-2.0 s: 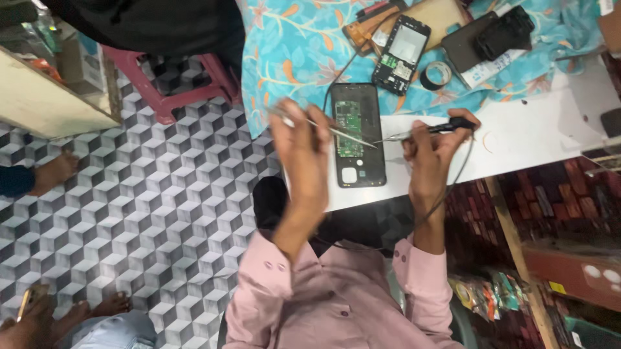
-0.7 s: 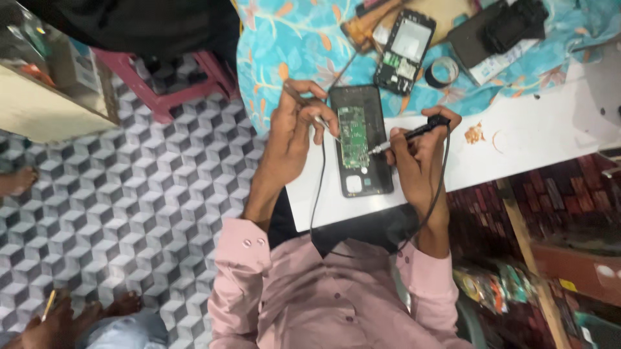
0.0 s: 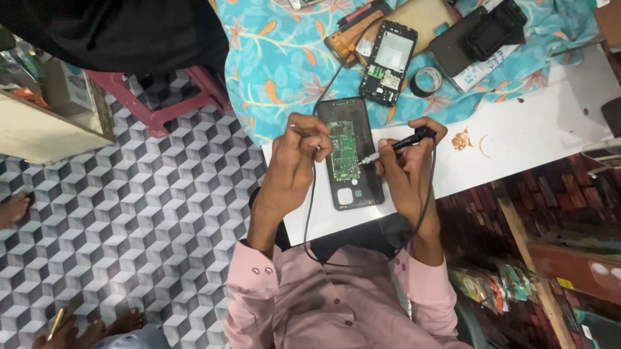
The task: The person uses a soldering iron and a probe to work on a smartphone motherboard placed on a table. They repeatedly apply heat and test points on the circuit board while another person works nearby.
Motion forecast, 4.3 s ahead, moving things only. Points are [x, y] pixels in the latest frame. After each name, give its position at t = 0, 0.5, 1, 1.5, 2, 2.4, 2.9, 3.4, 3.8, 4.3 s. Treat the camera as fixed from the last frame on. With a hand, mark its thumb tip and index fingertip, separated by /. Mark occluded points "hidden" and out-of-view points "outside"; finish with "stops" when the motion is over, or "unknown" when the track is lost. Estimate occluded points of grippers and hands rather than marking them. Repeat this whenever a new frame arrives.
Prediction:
black corded soldering iron: [396, 146] [397, 149] [396, 149] [398, 148] [398, 149] [416, 147] [408, 151] stops
thin metal tweezers probe: [310, 141] [296, 138] [314, 140] [320, 135] [312, 141] [309, 136] [315, 144] stops
left hand: [315, 134]/[322, 132] [287, 126]/[301, 138] [313, 133]/[325, 138] [316, 124]/[325, 133] [315, 130]/[323, 138] [310, 131]/[318, 138] [319, 134]/[321, 143] stops
right hand: [381, 145]/[388, 145] [385, 146]/[409, 131] [380, 145]/[385, 148] [386, 145]/[408, 132] [389, 145]/[412, 128] [409, 139]/[444, 132] [399, 142]/[429, 134] stops

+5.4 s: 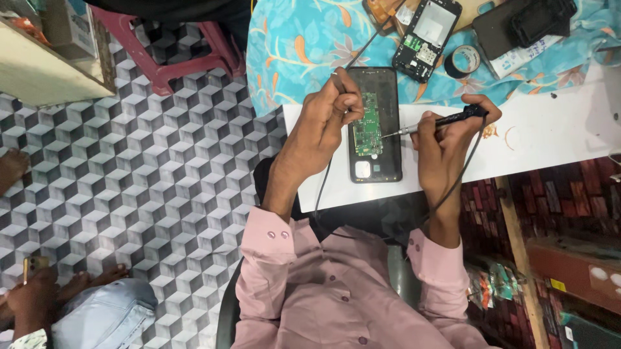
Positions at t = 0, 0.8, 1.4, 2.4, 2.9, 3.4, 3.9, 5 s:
black corded soldering iron: [435, 122] [445, 131] [441, 132] [439, 131] [438, 129] [439, 131] [436, 131] [431, 130]
left hand: [352, 94]/[349, 103] [348, 92]/[348, 101] [349, 91]/[348, 103] [346, 95]/[352, 90] [350, 94]/[352, 100] [345, 98]/[348, 97] [344, 100]/[346, 106] [347, 99]/[350, 99]
right hand: [426, 117]/[461, 101] [443, 123]/[478, 114] [436, 123]/[465, 112] [434, 121]/[466, 113] [434, 118]/[466, 115] [435, 123]/[464, 117] [431, 124]/[461, 118] [422, 119]/[457, 116]

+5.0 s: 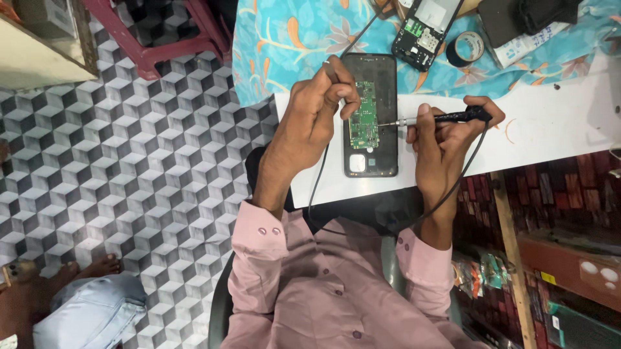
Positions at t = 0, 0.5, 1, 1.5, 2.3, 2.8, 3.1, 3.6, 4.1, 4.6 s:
black corded soldering iron: [433, 119] [435, 118] [431, 111] [445, 107] [446, 113] [442, 105] [444, 109] [441, 110] [438, 110] [443, 113]
thin metal tweezers probe: [339, 93] [335, 82] [338, 78] [338, 84] [358, 85] [338, 75] [331, 78] [331, 79] [343, 90] [341, 76]
left hand: [344, 84]/[347, 84] [341, 72]/[347, 86] [347, 53]/[360, 76] [344, 74]/[365, 64] [358, 59]/[367, 59] [342, 67]/[349, 81] [334, 79]/[343, 86] [335, 68]/[342, 77] [350, 84]/[348, 91] [347, 70]/[352, 78]
right hand: [423, 107]/[461, 104] [425, 102]/[467, 98] [418, 98]/[411, 131] [436, 94]/[455, 95] [442, 103]/[468, 91] [434, 98]/[450, 101] [439, 102]/[477, 88] [437, 96]/[465, 89] [430, 101]/[450, 97] [434, 105]/[437, 118]

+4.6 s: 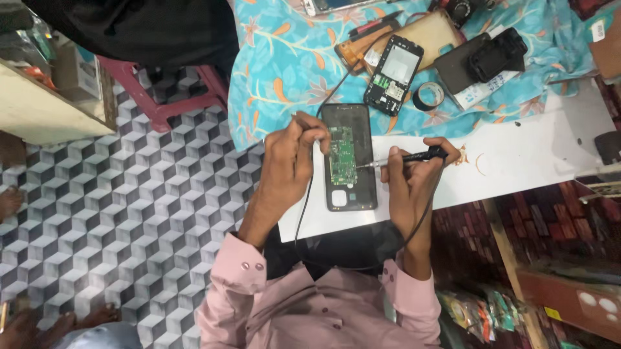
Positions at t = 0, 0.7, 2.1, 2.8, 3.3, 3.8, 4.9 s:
black corded soldering iron: [402, 159] [389, 163] [384, 170] [387, 173] [383, 168] stops
thin metal tweezers probe: [311, 134] [317, 144] [315, 151] stops
left hand: [315, 130]/[320, 135] [319, 141]/[318, 146] [316, 148]/[315, 148] [318, 152]/[321, 140] [319, 153]/[320, 152] [318, 148]/[319, 149] [317, 148]/[318, 142]
right hand: [393, 153]/[399, 163] [377, 155]/[407, 144] [377, 162]/[403, 152] [376, 165]/[395, 159] [373, 161]/[404, 152] [370, 163]/[400, 151] [367, 161]/[372, 169]

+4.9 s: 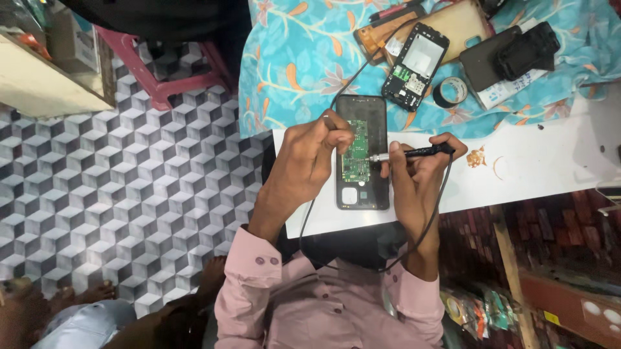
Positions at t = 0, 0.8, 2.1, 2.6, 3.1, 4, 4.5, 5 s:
black corded soldering iron: [405, 153] [415, 151] [405, 148] [407, 150] [411, 152] [423, 140] [412, 146] [414, 150]
thin metal tweezers probe: [336, 132] [334, 125] [329, 124] [330, 129] [332, 127] [346, 109] [329, 112] [330, 110]
left hand: [339, 128]/[341, 121] [339, 120]/[337, 126] [338, 117]/[332, 131] [337, 121]/[334, 133] [338, 118]/[340, 126] [345, 108]/[343, 118] [333, 100]/[334, 113] [333, 102]/[335, 111]
right hand: [389, 144]/[393, 153] [399, 142]/[393, 167] [391, 139]/[400, 137] [394, 147]/[417, 142] [399, 146]/[416, 142] [411, 136]/[403, 165] [402, 139]/[402, 157] [409, 141]/[406, 156]

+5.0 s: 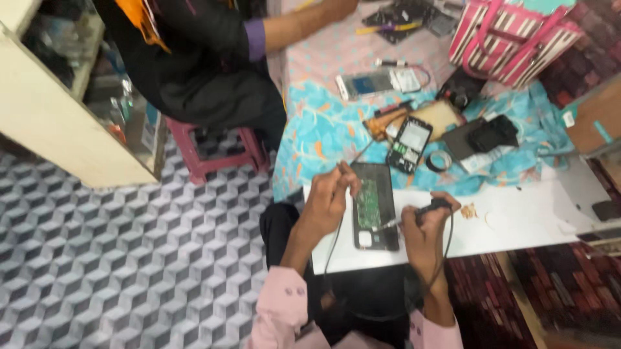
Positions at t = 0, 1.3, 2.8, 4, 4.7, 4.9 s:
left hand: [348, 175]/[349, 182] [347, 174]/[348, 184] [345, 168]/[353, 169] [349, 161]/[353, 171] [348, 171]/[353, 170] [345, 168]/[349, 167]
right hand: [406, 208]/[405, 221] [402, 209]/[429, 198] [398, 207]/[402, 232] [394, 211]/[398, 228] [405, 203]/[411, 221] [409, 201]/[428, 197]

